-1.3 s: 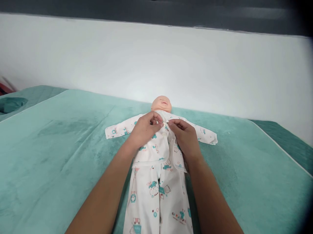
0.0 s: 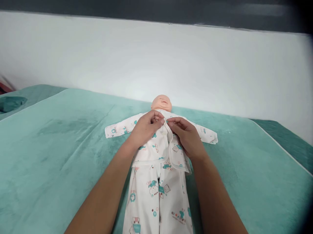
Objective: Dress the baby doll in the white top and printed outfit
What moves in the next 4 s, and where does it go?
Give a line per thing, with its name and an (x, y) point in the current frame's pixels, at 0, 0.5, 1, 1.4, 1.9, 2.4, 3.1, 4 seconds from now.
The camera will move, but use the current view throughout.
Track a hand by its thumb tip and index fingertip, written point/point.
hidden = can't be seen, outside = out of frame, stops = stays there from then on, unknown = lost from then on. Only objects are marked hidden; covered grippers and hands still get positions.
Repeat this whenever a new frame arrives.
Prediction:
left hand: (164, 121)/(164, 119) (165, 122)/(165, 121) (164, 122)/(163, 121) (164, 121)/(161, 120) (164, 121)/(163, 121) (165, 121)/(161, 121) (165, 123)/(162, 120) (163, 121)/(156, 120)
right hand: (171, 124)/(168, 121) (168, 127)/(167, 122) (167, 127)/(167, 121) stops

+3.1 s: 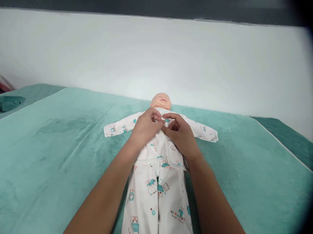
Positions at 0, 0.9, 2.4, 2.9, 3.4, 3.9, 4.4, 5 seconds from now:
left hand: (164, 121)/(161, 118) (162, 119)/(155, 119) (161, 122)/(161, 119) (162, 123)/(160, 131) (163, 136)/(161, 139) (165, 136)/(163, 138) (164, 134)/(162, 136) (165, 134)/(161, 135)
right hand: (163, 128)/(164, 118) (164, 126)/(165, 120) (167, 126)/(166, 120) (163, 131)/(172, 138) (168, 146)/(176, 149) (168, 133)/(169, 140) (167, 134)/(168, 144) (165, 136)/(166, 137)

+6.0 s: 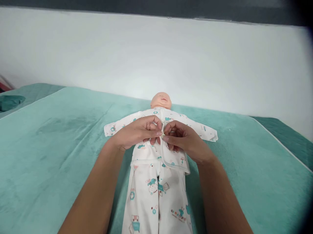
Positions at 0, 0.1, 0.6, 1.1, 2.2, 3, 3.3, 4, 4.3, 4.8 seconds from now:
left hand: (164, 133)/(161, 132) (163, 132)/(162, 133) (162, 137)/(161, 136) (148, 115)/(146, 118) (142, 109)/(144, 111) (164, 122)/(168, 128) (164, 120)/(168, 123) (164, 115)/(168, 110) (163, 115)/(167, 110) (162, 115)/(165, 108)
right hand: (164, 137)/(166, 134) (165, 133)/(166, 133) (166, 131)/(167, 134) (163, 136)/(164, 139) (144, 163)/(146, 172) (173, 165)/(169, 169) (171, 159)/(172, 168) (175, 126)/(177, 119) (180, 126)/(178, 120) (171, 114)/(164, 113)

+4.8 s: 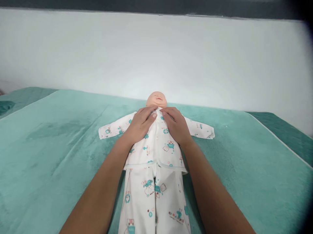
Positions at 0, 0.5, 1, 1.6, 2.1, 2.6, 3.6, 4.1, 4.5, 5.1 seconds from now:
white printed baby top: (156, 136) (157, 136) (157, 136) (157, 136) (157, 136) (157, 137) (157, 139) (157, 140) (158, 143) (158, 143)
left hand: (156, 115)/(160, 107) (156, 115)/(160, 108) (156, 114)/(162, 109) (156, 114)/(161, 108) (156, 114)/(160, 107) (147, 113)/(150, 108) (95, 136)/(98, 123) (113, 136)/(110, 123) (109, 143)/(101, 131) (106, 233)/(118, 199)
right hand: (165, 113)/(159, 113) (163, 114)/(158, 109) (163, 116)/(158, 108) (163, 116)/(158, 111) (164, 116)/(162, 109) (171, 116)/(168, 111) (215, 133)/(215, 128) (193, 135)/(196, 125) (197, 143)/(203, 131) (186, 173)/(187, 158)

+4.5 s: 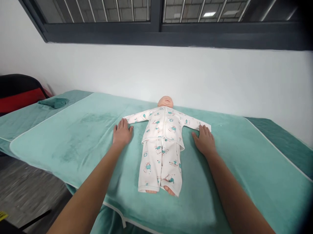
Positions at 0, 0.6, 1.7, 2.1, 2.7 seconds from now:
left hand: (132, 127)/(126, 119) (136, 160)/(140, 153) (150, 189)/(152, 181) (150, 191)/(153, 183) (150, 196)/(160, 192)
right hand: (194, 133)/(200, 126) (182, 147)/(184, 139) (176, 192)/(180, 191) (174, 188)/(174, 176) (185, 202)/(183, 196)

